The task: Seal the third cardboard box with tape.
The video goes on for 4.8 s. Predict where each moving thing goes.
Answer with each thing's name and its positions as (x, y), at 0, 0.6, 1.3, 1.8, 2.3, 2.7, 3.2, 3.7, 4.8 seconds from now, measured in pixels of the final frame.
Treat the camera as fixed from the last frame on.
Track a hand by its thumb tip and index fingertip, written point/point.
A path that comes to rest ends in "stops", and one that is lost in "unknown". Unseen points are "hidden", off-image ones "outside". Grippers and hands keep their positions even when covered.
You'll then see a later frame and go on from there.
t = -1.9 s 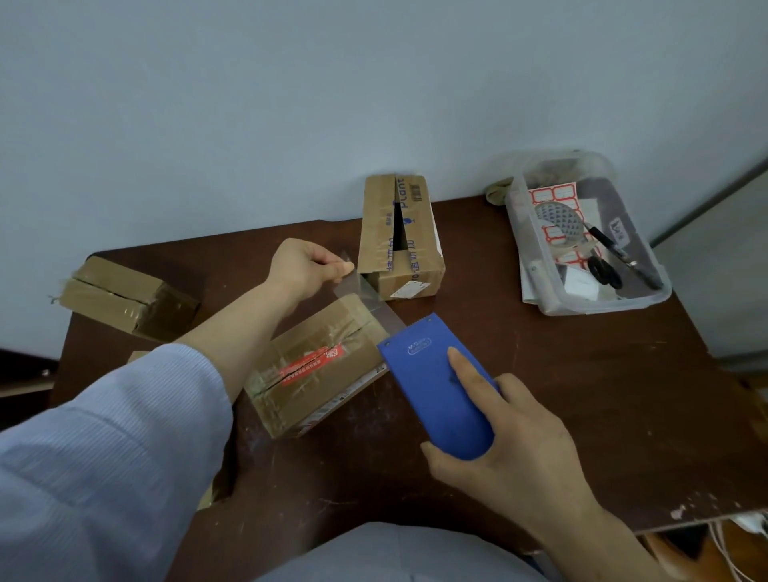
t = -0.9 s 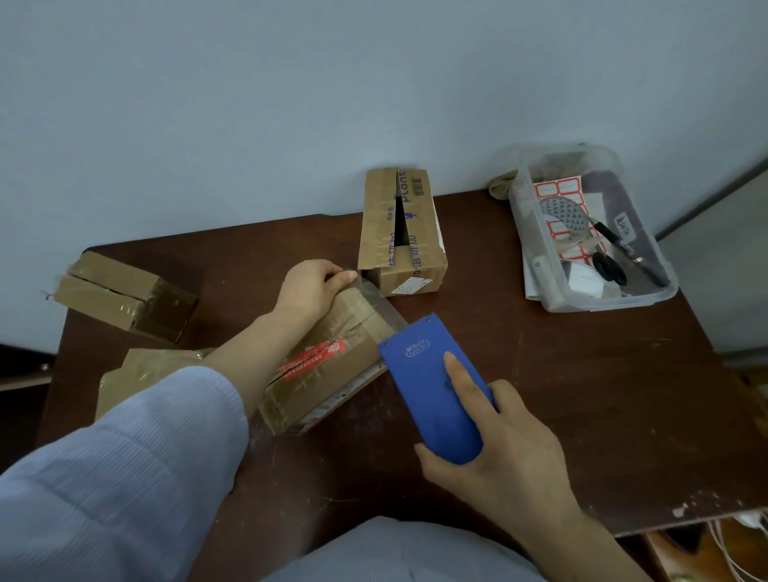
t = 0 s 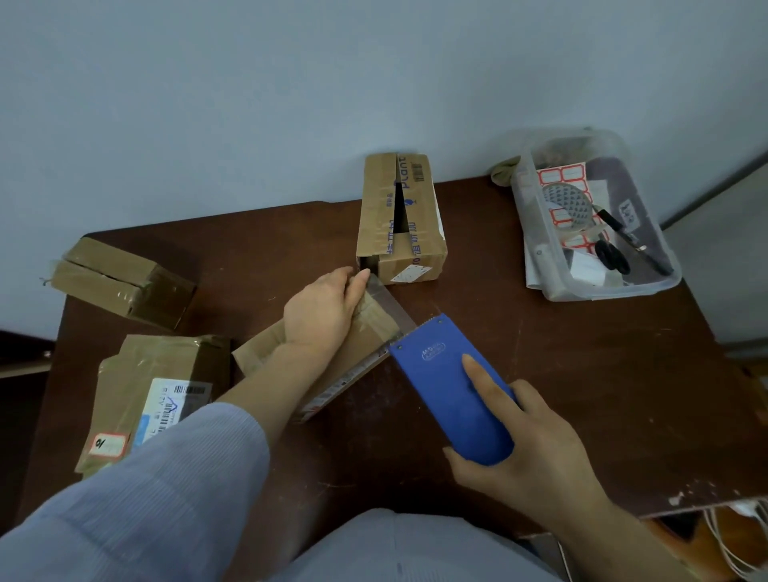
blue tape dispenser: (454, 386) (443, 378) (457, 361) (458, 363) (466, 367) (469, 366) (469, 364) (473, 363) (469, 358)
left hand: (364, 270)/(350, 264) (390, 289)/(351, 270) (407, 346)/(354, 254) (416, 333)/(367, 256) (398, 313)/(376, 309) (416, 353)/(407, 344) (408, 351)/(421, 328) (406, 312)/(376, 305) (409, 342)/(392, 290)
right hand: (441, 465)/(452, 359) (419, 418)/(431, 317) (428, 384)/(447, 309) (432, 386)/(453, 309) (442, 388)/(464, 314) (445, 387)/(468, 314) (446, 386)/(470, 313) (450, 383)/(472, 311) (446, 379)/(468, 307)

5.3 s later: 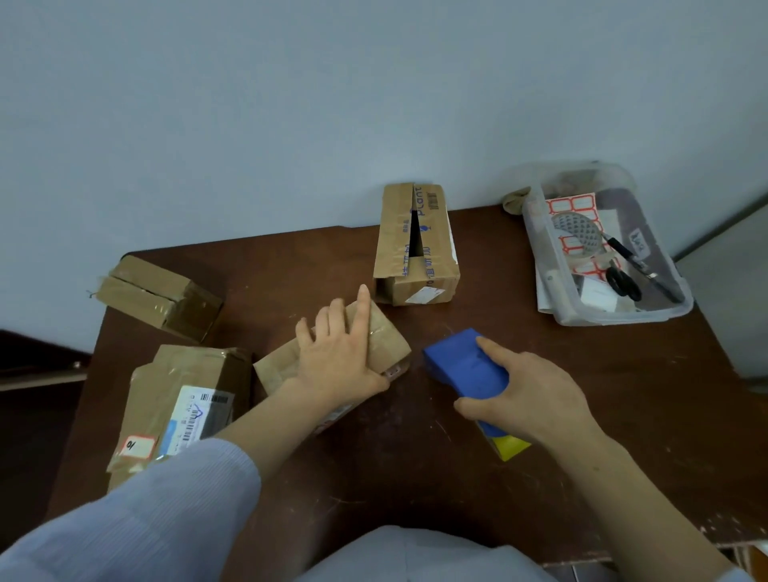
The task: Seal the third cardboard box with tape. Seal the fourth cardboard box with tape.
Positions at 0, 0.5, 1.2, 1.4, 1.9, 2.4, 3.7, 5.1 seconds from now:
blue tape dispenser: (474, 378) (446, 372) (420, 356) (470, 348) (485, 286) (471, 363) (467, 343) (428, 359)
cardboard box with red sticker: (332, 364) (301, 315) (247, 261) stops
cardboard box with blue Plant print: (416, 244) (416, 244) (416, 244) (416, 244) (407, 246) (363, 338) stops
left hand: (403, 371)/(363, 281) (321, 283)/(247, 245) (301, 290)/(286, 235) (379, 269)/(349, 235) (401, 261)/(389, 266) (392, 363)/(307, 340) (403, 295)/(404, 309) (309, 251)/(307, 262)
right hand: (451, 397)/(474, 329) (421, 392)/(446, 319) (401, 375)/(424, 304) (447, 364)/(475, 293) (459, 310)/(486, 247) (457, 398)/(469, 318) (478, 404)/(481, 295) (436, 428)/(435, 303)

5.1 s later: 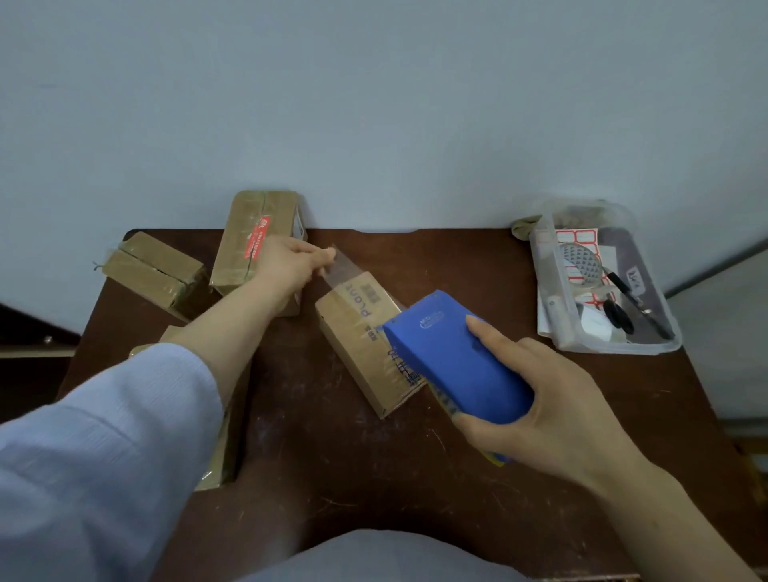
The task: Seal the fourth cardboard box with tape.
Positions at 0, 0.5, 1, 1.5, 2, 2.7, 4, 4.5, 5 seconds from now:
blue tape dispenser: (460, 364) (430, 355) (420, 354) (414, 359) (413, 358) (412, 359) (461, 434) (471, 442) (464, 447)
cardboard box with blue Plant print: (370, 342) (370, 342) (370, 342) (370, 342) (370, 342) (365, 339) (379, 347) stops
left hand: (332, 249)/(330, 260) (334, 253)/(335, 266) (333, 257)/(329, 274) (343, 276)/(336, 285) (343, 286)/(328, 289) (364, 279)/(354, 299) (387, 322)/(377, 283) (435, 369)/(386, 304) (436, 372)/(387, 305)
right hand: (464, 430)/(469, 312) (412, 406)/(437, 305) (398, 400)/(422, 308) (390, 400)/(415, 318) (389, 398)/(413, 317) (388, 399)/(411, 319) (444, 481)/(459, 382) (458, 493)/(472, 392) (447, 489)/(459, 392)

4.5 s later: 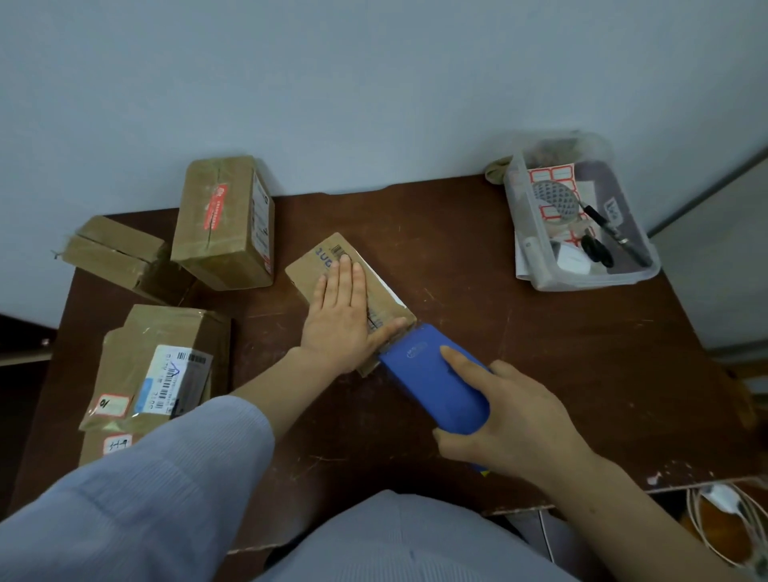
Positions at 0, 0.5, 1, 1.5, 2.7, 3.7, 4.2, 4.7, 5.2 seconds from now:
blue tape dispenser: (439, 382) (435, 387) (430, 378) (422, 392) (444, 318) (455, 317) (469, 314) (490, 307) (512, 305)
cardboard box with blue Plant print: (350, 304) (352, 306) (351, 301) (353, 305) (358, 307) (360, 324) (362, 293) (347, 295) (355, 317)
left hand: (404, 318)/(354, 261) (407, 321)/(355, 261) (402, 320)/(368, 267) (411, 329)/(369, 271) (342, 248)/(314, 249) (400, 394)/(382, 304) (404, 357)/(418, 280) (339, 345)/(380, 246) (395, 263)/(382, 251)
right hand: (428, 430)/(439, 334) (418, 428)/(428, 337) (403, 403)/(416, 331) (386, 411)/(416, 372) (413, 345)/(446, 270) (428, 337)/(460, 274) (445, 329)/(479, 268) (469, 316)/(507, 261) (527, 323)/(522, 266)

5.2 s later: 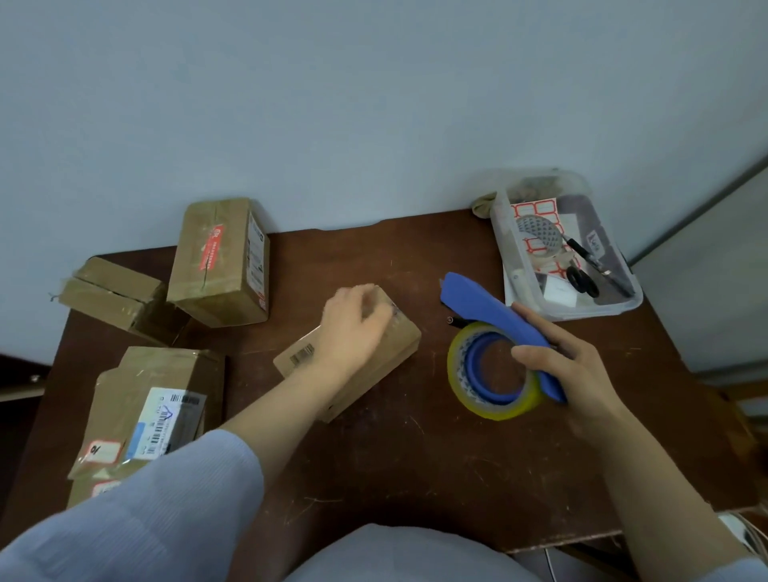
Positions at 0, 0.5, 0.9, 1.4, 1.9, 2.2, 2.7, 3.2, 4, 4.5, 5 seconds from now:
blue tape dispenser: (499, 343) (481, 356) (477, 352) (470, 357) (454, 352) (451, 355) (449, 355) (449, 357) (463, 384) stops
left hand: (386, 301)/(373, 289) (427, 298)/(427, 309) (423, 305)/(421, 311) (366, 261)/(355, 269) (374, 263)/(368, 267) (375, 271)/(372, 274) (378, 274)/(374, 285) (385, 289)/(382, 281) (403, 306)/(388, 277) (420, 323)/(382, 269) (417, 316)/(382, 290)
right hand: (514, 363)/(508, 304) (491, 407)/(494, 312) (486, 407)/(493, 303) (470, 414)/(482, 311) (443, 395)/(459, 306) (438, 398)/(455, 310) (434, 395)/(455, 312) (436, 397)/(456, 314) (461, 436)/(465, 347) (443, 427)/(462, 342) (444, 426)/(463, 343)

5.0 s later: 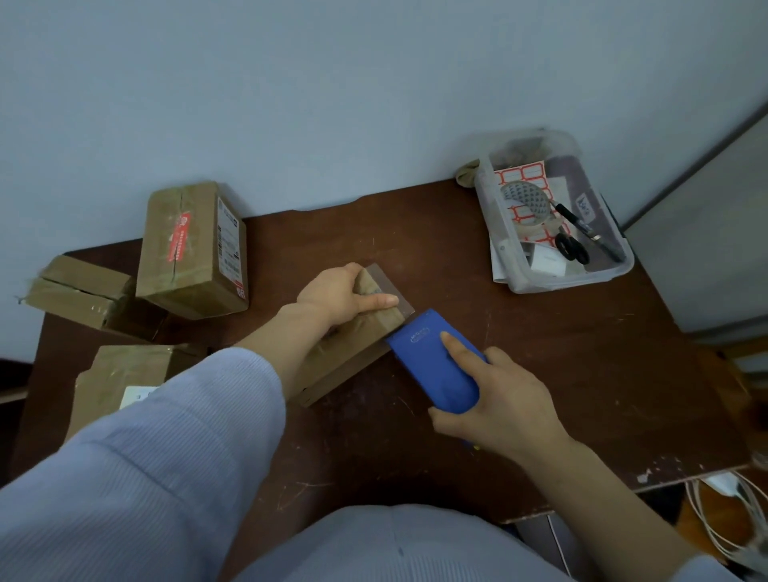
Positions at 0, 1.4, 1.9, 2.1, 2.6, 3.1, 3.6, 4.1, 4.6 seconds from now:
blue tape dispenser: (440, 364) (450, 358) (457, 347) (456, 344) (464, 348) (465, 348) (467, 346) (462, 343) (459, 338)
left hand: (398, 296)/(363, 270) (404, 340)/(366, 251) (415, 338)/(367, 262) (418, 338)/(361, 249) (405, 321)/(397, 314) (414, 334)/(405, 326) (408, 323)/(413, 288) (418, 313)/(376, 254) (414, 316)/(379, 308)
right hand: (427, 408)/(444, 322) (423, 370)/(447, 307) (432, 359)/(459, 298) (431, 357)/(459, 296) (442, 362)/(469, 302) (443, 360)/(472, 304) (446, 358)/(474, 302) (442, 356)/(468, 297) (439, 350)/(467, 293)

